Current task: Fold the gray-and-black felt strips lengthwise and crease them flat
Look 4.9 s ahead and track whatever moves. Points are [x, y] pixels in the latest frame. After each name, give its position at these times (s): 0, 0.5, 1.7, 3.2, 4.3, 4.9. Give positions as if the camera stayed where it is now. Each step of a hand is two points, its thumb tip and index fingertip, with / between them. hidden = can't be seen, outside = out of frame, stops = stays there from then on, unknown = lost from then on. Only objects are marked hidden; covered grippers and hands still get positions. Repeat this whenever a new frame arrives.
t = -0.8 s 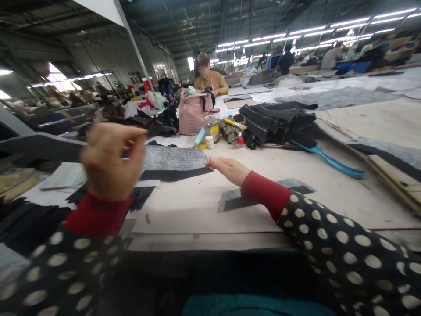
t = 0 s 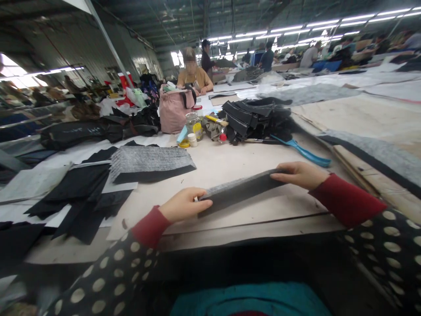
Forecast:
dark felt strip: [238, 191] [237, 184] [239, 184] [237, 184] [237, 184] [232, 183]
left hand: [211, 201]/[204, 207] [202, 181]/[196, 185] [203, 187]/[199, 191] [196, 182]/[202, 186] [262, 180]/[270, 182] [271, 185]/[280, 185]
right hand: [272, 176]/[277, 180] [271, 182]/[278, 188] [271, 175]/[280, 180] [277, 178]/[274, 168] [289, 174]/[285, 176] [282, 174]/[283, 180]

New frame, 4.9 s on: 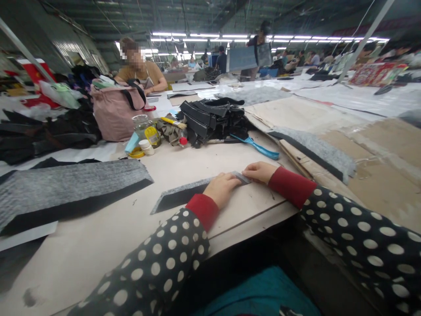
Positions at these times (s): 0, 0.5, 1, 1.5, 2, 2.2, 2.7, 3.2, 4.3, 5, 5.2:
gray-and-black felt strip: [197, 186] [197, 186] [196, 186] [196, 186] [195, 186] [194, 187] [192, 189] [193, 188] [193, 186] [225, 177] [224, 177]
dark felt strip: [196, 192] [195, 193] [195, 192] [194, 192] [190, 192] [190, 193] [186, 196] [187, 195] [187, 195] [225, 183] [225, 184]
left hand: [234, 186]/[242, 185] [233, 186]/[241, 183] [231, 182]/[235, 175] [234, 180]/[237, 177] [235, 180]/[237, 176] [235, 181]/[235, 177] [232, 180]/[229, 170] [232, 179]/[229, 178] [224, 178]/[229, 179] [218, 178]/[223, 177] [218, 178]/[224, 177]
right hand: [242, 173]/[245, 178] [243, 178]/[238, 177] [243, 180]/[236, 179] [245, 182]/[238, 179] [249, 185]/[240, 183] [254, 187]/[246, 186] [234, 174]/[239, 179] [236, 174]/[235, 176] [238, 176]/[232, 177] [235, 176]/[233, 174] [236, 177]/[225, 174]

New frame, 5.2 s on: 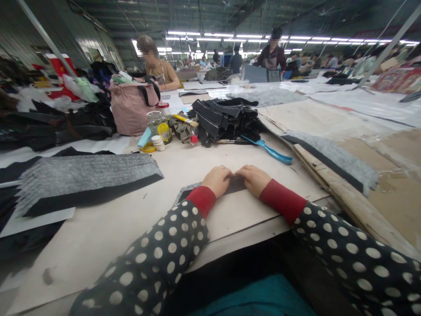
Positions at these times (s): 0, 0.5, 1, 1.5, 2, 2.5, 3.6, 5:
gray-and-black felt strip: [234, 178] [226, 181] [221, 182] [212, 183] [206, 184] [204, 187] [233, 224] [231, 226]
dark felt strip: [234, 185] [225, 189] [222, 189] [213, 191] [206, 192] [203, 193] [230, 227] [228, 230]
left hand: [228, 179]/[233, 178] [219, 181]/[226, 179] [214, 182]/[221, 183] [201, 185]/[208, 182] [191, 186]/[199, 182] [187, 187]/[197, 187] [189, 193]/[193, 174] [183, 189]/[190, 190]
right hand: [246, 179]/[235, 176] [232, 185]/[237, 184] [230, 186]/[226, 184] [223, 185]/[216, 182] [212, 186]/[214, 185] [209, 188]/[202, 189] [211, 190]/[209, 185] [200, 186]/[195, 188]

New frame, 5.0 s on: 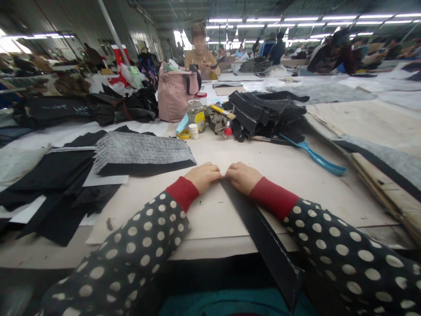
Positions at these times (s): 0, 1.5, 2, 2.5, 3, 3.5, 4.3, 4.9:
gray-and-black felt strip: [261, 226] [259, 227] [261, 228] [242, 181] [244, 183] [242, 182] [245, 185] [258, 188]
dark felt strip: [257, 228] [255, 230] [257, 232] [244, 185] [245, 187] [242, 186] [245, 189] [253, 191]
left hand: [215, 178]/[221, 181] [224, 180]/[230, 181] [230, 181]/[229, 181] [230, 182]/[233, 174] [231, 176]/[232, 176] [228, 174]/[236, 172] [231, 177]/[232, 173] [235, 176]/[236, 179]
right hand: [231, 179]/[226, 179] [239, 179]/[234, 181] [238, 190]/[239, 178] [246, 176]/[238, 174] [244, 177]/[237, 175] [244, 178]/[237, 176] [239, 182]/[243, 179] [239, 178]/[238, 179]

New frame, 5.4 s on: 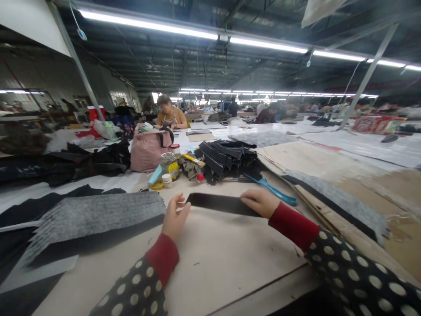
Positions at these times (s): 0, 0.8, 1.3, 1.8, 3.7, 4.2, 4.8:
gray-and-black felt strip: [335, 200] [318, 186] [312, 184] [266, 167] [236, 205] [234, 220] [231, 241]
gray-and-black felt strip: hidden hidden hidden [265, 169] [235, 201] stops
left hand: [190, 205]/[186, 197] [201, 217]/[200, 206] [202, 222]/[204, 211] [203, 221]/[207, 214] [221, 222]/[221, 216] [235, 219]/[235, 212] [201, 205]/[204, 200]
right hand: [243, 197]/[239, 200] [319, 201]/[318, 192] [320, 197]/[319, 196] [281, 183]/[275, 174] [256, 212]/[265, 221] unknown

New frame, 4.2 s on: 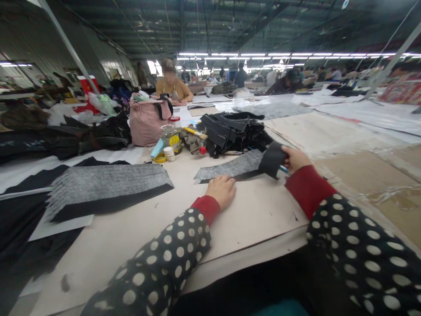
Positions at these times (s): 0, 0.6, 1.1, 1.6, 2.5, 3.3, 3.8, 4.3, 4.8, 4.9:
gray-and-black felt strip: [234, 188] [231, 206] [249, 206] [239, 199] [246, 202] stops
dark felt strip: hidden hidden hidden [119, 188] [120, 188] [125, 188] [145, 200] [173, 218] [215, 244] [221, 234]
left hand: [235, 188]/[235, 183] [202, 175]/[205, 171] [215, 202]/[219, 198] [167, 193]/[167, 191] [163, 192]/[168, 190] [152, 186]/[154, 187] unknown

